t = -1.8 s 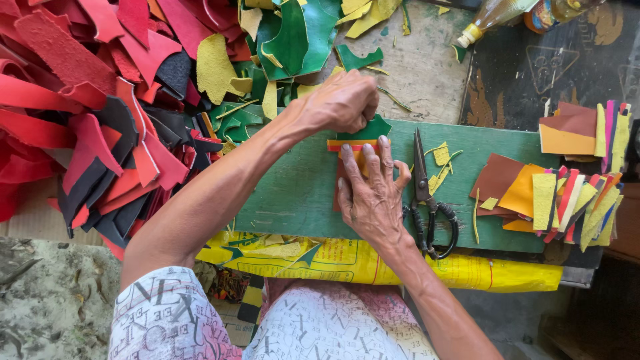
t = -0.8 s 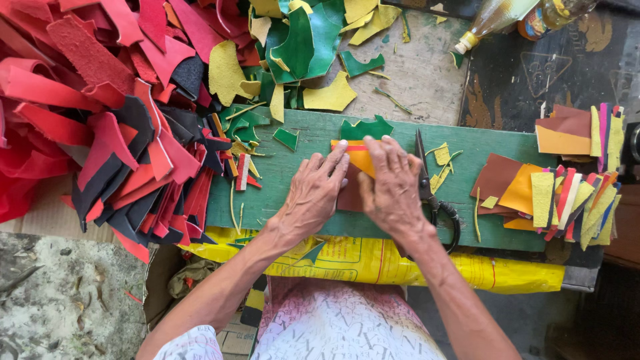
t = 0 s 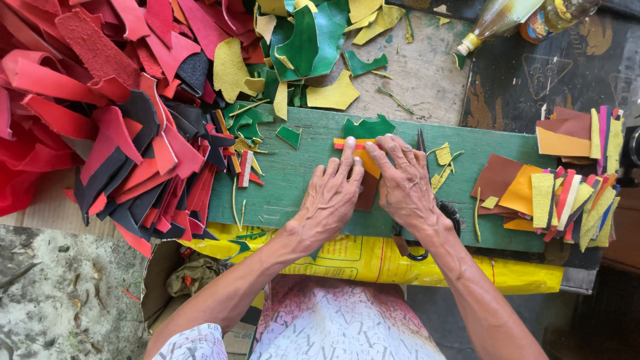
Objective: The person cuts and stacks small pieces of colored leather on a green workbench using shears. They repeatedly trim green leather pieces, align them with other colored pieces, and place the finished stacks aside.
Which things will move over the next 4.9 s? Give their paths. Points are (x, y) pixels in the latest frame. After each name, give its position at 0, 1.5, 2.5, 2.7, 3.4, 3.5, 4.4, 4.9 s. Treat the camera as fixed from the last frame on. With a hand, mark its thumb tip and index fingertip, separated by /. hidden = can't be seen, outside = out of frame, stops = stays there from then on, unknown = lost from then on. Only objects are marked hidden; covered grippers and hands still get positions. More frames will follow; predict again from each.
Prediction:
right hand: (388, 178)/(369, 144) (389, 129)/(369, 123) (382, 136)/(362, 123) (389, 130)/(377, 110) (388, 133)/(382, 116) (388, 133)/(381, 116) (382, 137)/(377, 119) (381, 137)/(379, 117)

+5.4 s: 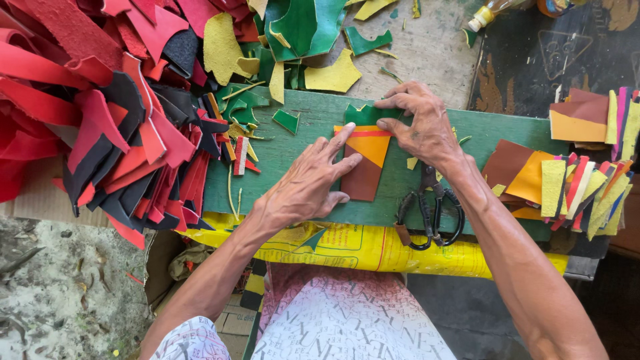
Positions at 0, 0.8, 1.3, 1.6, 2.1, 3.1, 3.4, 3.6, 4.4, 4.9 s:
green leather piece: (368, 116) (370, 115) (373, 114) (373, 113) (374, 114) (374, 109) (391, 91) (391, 102) (378, 75) (396, 88)
black shears: (429, 184) (429, 184) (429, 184) (429, 184) (429, 184) (429, 184) (429, 184) (429, 184) (442, 208) (405, 238)
left hand: (341, 200)/(359, 156) (359, 187)/(358, 160) (362, 185)/(359, 164) (360, 185)/(365, 140) (358, 184)/(362, 137) (359, 183)/(363, 136) (362, 175)/(364, 140) (384, 134)/(374, 117) (369, 85)/(371, 52) (386, 103)/(394, 64)
right hand: (381, 126)/(378, 104) (382, 125)/(379, 105) (409, 101)/(400, 91) (399, 109)/(396, 97) (399, 107)/(397, 96) (398, 102)/(401, 95) (419, 106)/(422, 100) (416, 128)/(418, 120) (433, 235)/(445, 211) (385, 270)/(383, 255)

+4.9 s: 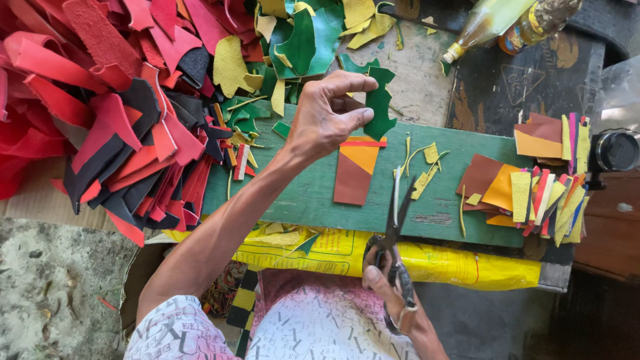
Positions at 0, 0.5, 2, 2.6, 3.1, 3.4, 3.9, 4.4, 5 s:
green leather piece: (379, 103) (389, 137) (394, 144) (394, 147) (398, 162) (395, 162) (395, 163) (396, 165) (395, 168)
black shears: (391, 240) (381, 217) (385, 222) (385, 222) (388, 215) (386, 216) (387, 217) stops
left hand: (371, 115)/(377, 84) (378, 151)/(386, 121) (384, 154)/(391, 119) (385, 157)/(391, 120) (387, 173)/(398, 136) (384, 165)/(396, 132) (386, 165)/(397, 130) (387, 166)/(398, 132) (387, 170)/(399, 136)
right hand: (373, 272)/(371, 261) (359, 232)/(369, 230) (368, 230)/(367, 234) (368, 231)/(369, 234) (370, 226)/(373, 226) (370, 227)/(373, 226) (370, 226)/(373, 227) (375, 228)/(374, 229) (373, 226)/(372, 233)

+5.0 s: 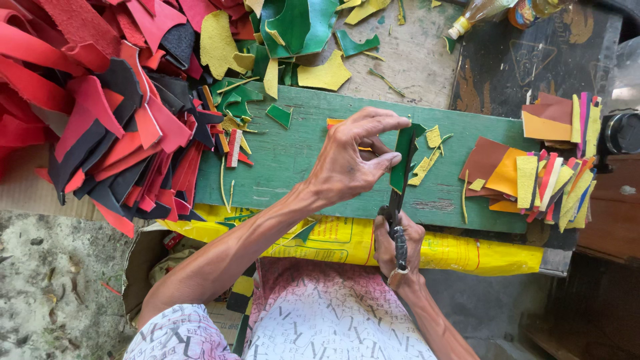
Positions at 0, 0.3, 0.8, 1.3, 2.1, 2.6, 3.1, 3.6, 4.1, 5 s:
green leather piece: (404, 157) (403, 156) (406, 169) (359, 112) (366, 121) (366, 122) (366, 124) (365, 124) (371, 125) (355, 121)
black shears: (394, 211) (394, 210) (399, 203) (434, 179) stops
left hand: (395, 159)/(408, 122) (396, 158)/(408, 121) (402, 171)/(414, 133) (358, 99)/(358, 85) (354, 115)/(352, 111) (370, 117)/(368, 108) (370, 118)/(369, 110) (369, 118)/(367, 111) (369, 117)/(367, 112) (341, 163)/(344, 135)
right hand: (379, 216)/(378, 222) (377, 217)/(377, 223) (384, 211)/(383, 217) (415, 201)/(448, 203) (344, 192)/(359, 150) (344, 192)/(360, 148) (341, 183)/(357, 137) (340, 180)/(355, 133) (340, 180)/(355, 132) (371, 148)/(360, 133)

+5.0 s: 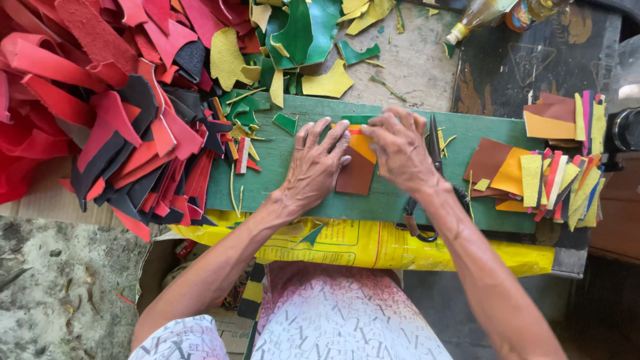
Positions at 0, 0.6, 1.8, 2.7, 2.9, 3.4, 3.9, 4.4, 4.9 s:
left hand: (345, 160)/(347, 133) (322, 178)/(324, 161) (344, 187)/(349, 143) stops
right hand: (373, 146)/(362, 130) (374, 145)/(360, 133) (381, 129)/(356, 108) (384, 98)/(370, 89) (391, 103)/(382, 99) (366, 93)/(361, 88) (347, 75)/(353, 95) (381, 104)/(371, 98) (376, 123)/(365, 119)

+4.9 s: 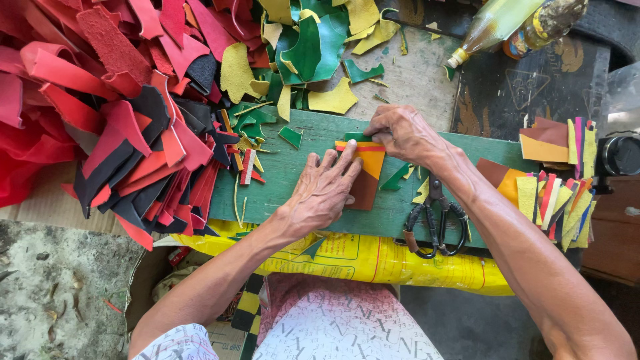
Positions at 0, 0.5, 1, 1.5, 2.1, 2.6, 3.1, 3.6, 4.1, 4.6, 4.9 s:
green leather piece: (359, 137) (355, 135) (358, 136) (356, 142) (356, 142) (360, 143) (592, 92) (592, 148) (612, 151) stops
brown and orange leather panel with red stripe: (366, 176) (366, 176) (366, 176) (366, 176) (365, 173) (364, 175) (525, 103) (545, 140) (561, 146) stops
left hand: (348, 201)/(357, 159) (349, 198)/(354, 164) (349, 198)/(354, 164) (349, 197)/(354, 165) (348, 195)/(353, 164) (347, 197)/(353, 163) (350, 195)/(349, 162) (350, 196)/(352, 165) (352, 187)/(353, 158) outside outside
right hand: (379, 139)/(369, 134) (371, 148)/(367, 137) (370, 140)/(363, 129) (369, 145)/(361, 136) (371, 146)/(361, 138) (366, 148)/(366, 139) (580, 103)/(578, 92) (582, 148)/(588, 144) (563, 168)/(576, 171) (358, 175)/(361, 172) (357, 173)/(363, 173)

